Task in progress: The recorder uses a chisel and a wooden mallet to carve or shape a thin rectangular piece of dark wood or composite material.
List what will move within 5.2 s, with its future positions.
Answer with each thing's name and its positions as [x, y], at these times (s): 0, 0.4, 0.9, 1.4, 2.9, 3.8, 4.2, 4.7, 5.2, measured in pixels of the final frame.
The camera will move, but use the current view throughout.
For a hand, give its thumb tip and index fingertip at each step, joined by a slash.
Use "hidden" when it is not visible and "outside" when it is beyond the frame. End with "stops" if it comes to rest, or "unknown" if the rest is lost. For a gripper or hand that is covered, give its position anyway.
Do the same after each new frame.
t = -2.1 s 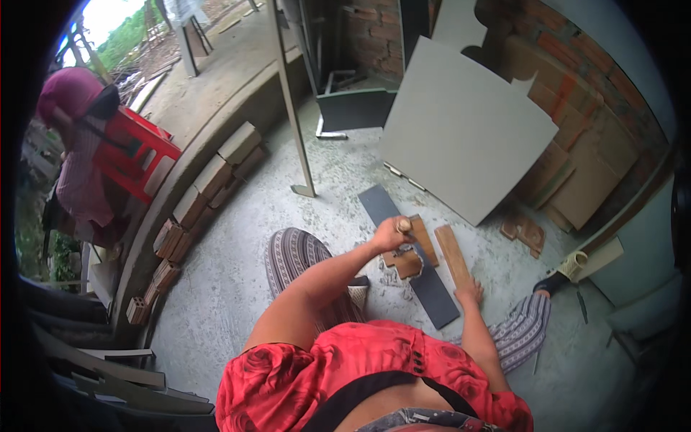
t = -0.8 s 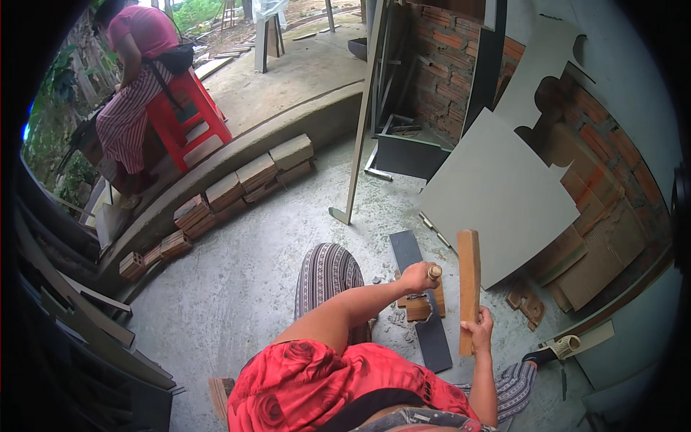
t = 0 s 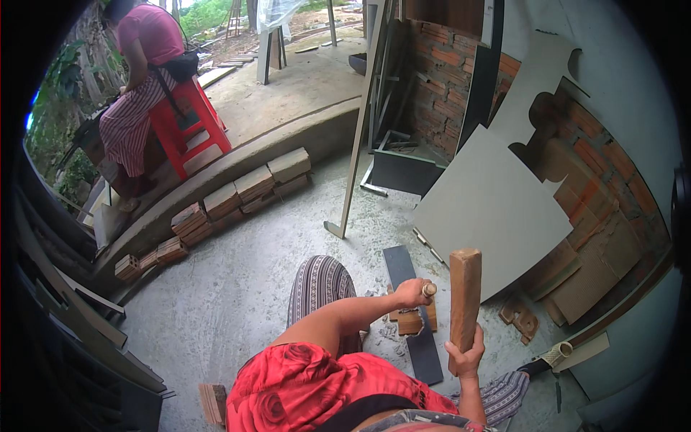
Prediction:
wooden block mallet: [464, 311] [440, 340] stops
right hand: [448, 343]/[470, 322] [437, 339]/[434, 342] [429, 340]/[426, 341] [429, 339]/[426, 340] [431, 343]/[429, 344] stops

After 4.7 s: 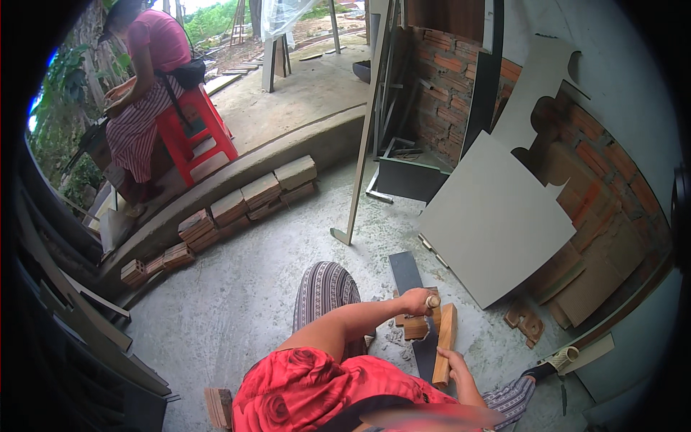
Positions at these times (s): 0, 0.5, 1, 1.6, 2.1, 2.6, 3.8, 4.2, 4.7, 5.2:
wood-handled chisel: [431, 305] [430, 303] [429, 303] [431, 303] [432, 306] [429, 305] [427, 308] [423, 245] [412, 251] [415, 254]
wooden block mallet: [445, 345] [445, 344] [447, 344] [446, 346] [450, 345] [450, 341] [469, 324] [450, 341] [447, 349] [444, 348]
left hand: [431, 313]/[433, 303] [429, 312]/[432, 301] [426, 314]/[431, 302] [426, 313]/[431, 302] [426, 317]/[431, 305] [423, 316]/[427, 305] [425, 317]/[429, 305] [437, 249]/[432, 240] [411, 236]/[412, 241] [415, 241]/[417, 244]
right hand: [438, 348]/[438, 349] [438, 349]/[438, 350] [440, 350]/[440, 350] [439, 358]/[439, 356] [446, 348]/[442, 351] [446, 342]/[443, 348] [450, 351]/[469, 333] [443, 350]/[447, 348] [434, 368]/[457, 355] [431, 366]/[453, 354]

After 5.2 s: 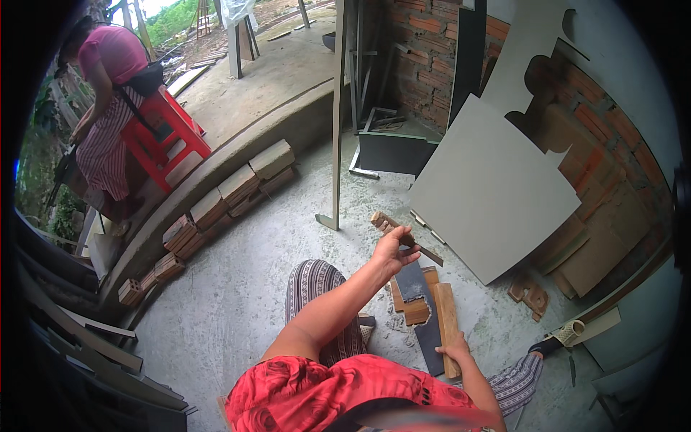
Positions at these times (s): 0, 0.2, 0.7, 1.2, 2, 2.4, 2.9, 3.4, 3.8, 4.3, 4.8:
wood-handled chisel: [407, 240] [408, 240] [409, 241] [410, 242] [410, 242] [411, 242] [428, 247] [429, 272] [423, 275] [418, 272] [411, 284]
wooden block mallet: [448, 329] [448, 329] [448, 329] [448, 328] [447, 329] [448, 328] [447, 328] [448, 329] [448, 330] [453, 323] [445, 309]
left hand: [406, 226]/[408, 228] [406, 228]/[410, 230] [409, 227]/[411, 230] [413, 229]/[412, 232] [412, 230]/[414, 233] [415, 231]/[412, 233] [446, 252]/[438, 243] [443, 278]/[432, 268] [433, 279]/[430, 267] [424, 276]/[420, 265] [426, 285]/[429, 272]

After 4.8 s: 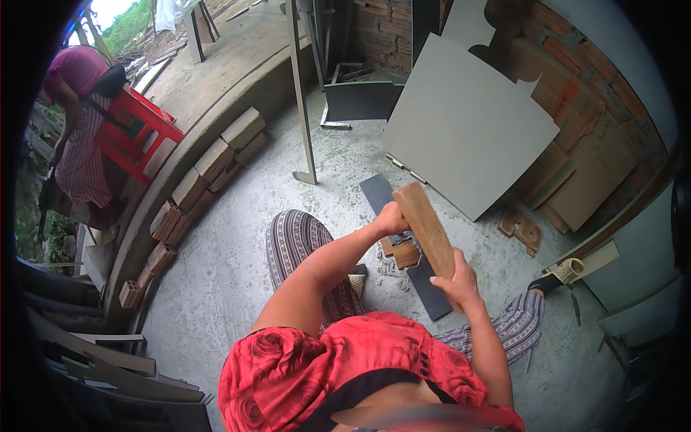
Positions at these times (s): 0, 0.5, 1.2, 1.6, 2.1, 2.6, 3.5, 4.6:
wood-handled chisel: [397, 225] [409, 220] [411, 223] [403, 229] [416, 225] [417, 220] [425, 229] [425, 227]
wooden block mallet: [434, 243] [440, 242] [445, 243] [434, 247] [465, 258] [458, 264] stops
left hand: [413, 224]/[414, 210] [414, 228]/[414, 218] [412, 233]/[416, 224] [415, 231]/[418, 221] [423, 233]/[420, 220] [428, 217]/[422, 210] [417, 202]/[419, 214] [427, 218]/[432, 215]
right hand: [435, 281]/[453, 249] [439, 278]/[458, 249] [439, 279]/[460, 252] [437, 281]/[457, 253] [459, 281]/[479, 262] [425, 276]/[444, 248] [434, 261]/[438, 268] [434, 252]/[433, 261]

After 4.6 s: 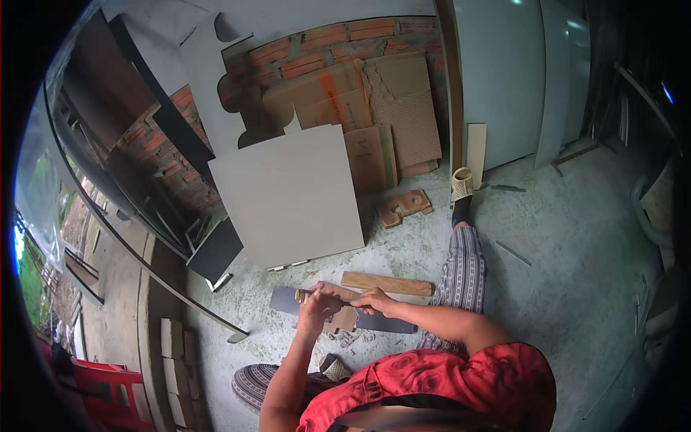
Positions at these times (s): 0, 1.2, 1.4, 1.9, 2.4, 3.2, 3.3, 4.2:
wood-handled chisel: [324, 299] [320, 301] [317, 305] [315, 306] [309, 303] [313, 301] stops
wooden block mallet: [388, 284] [388, 284] [390, 284] [390, 285] [378, 283] [313, 265] [322, 233] [347, 286]
left hand: [316, 294]/[322, 285] [330, 299]/[321, 299] [320, 298]/[314, 296] [319, 302]/[314, 301] [314, 301]/[309, 296] [321, 305]/[317, 298] stops
right hand: [353, 302]/[361, 308] [389, 312]/[388, 292] [417, 304]/[414, 277] [424, 297]/[417, 277] [402, 298]/[404, 287] [345, 311]/[341, 283] [345, 305]/[343, 271] [372, 319]/[373, 302]

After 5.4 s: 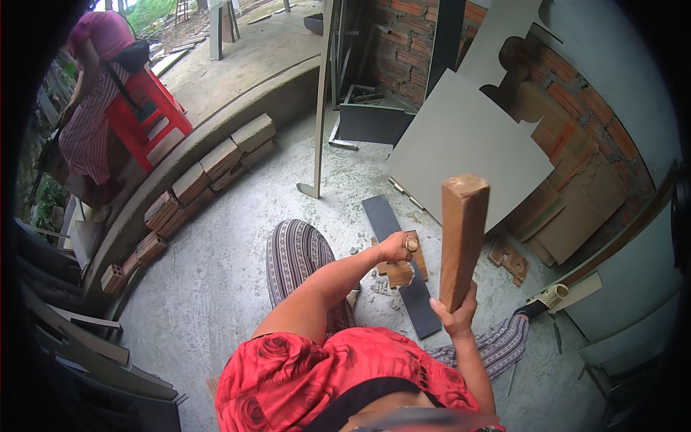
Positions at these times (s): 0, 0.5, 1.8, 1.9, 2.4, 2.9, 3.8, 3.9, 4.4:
wood-handled chisel: [410, 249] [411, 250] [408, 245] [406, 245] [405, 243] [407, 250] [408, 246] [407, 246] [420, 275]
wooden block mallet: [459, 251] [461, 257] [436, 251] [451, 239] [434, 258] [455, 285] stops
left hand: [409, 258]/[411, 248] [409, 258]/[413, 249] [408, 253]/[411, 244] [407, 253]/[410, 244] [405, 253]/[409, 244] [406, 258]/[408, 248] [419, 236]/[414, 240] [416, 233]/[412, 237] [434, 265]/[424, 273]
right hand: [435, 300]/[460, 274] [436, 302]/[461, 277] [427, 301]/[447, 281] [435, 296]/[456, 273] [425, 302]/[440, 285] [447, 311]/[466, 305] [413, 294]/[415, 300] [412, 294]/[415, 299] [407, 291]/[412, 286]

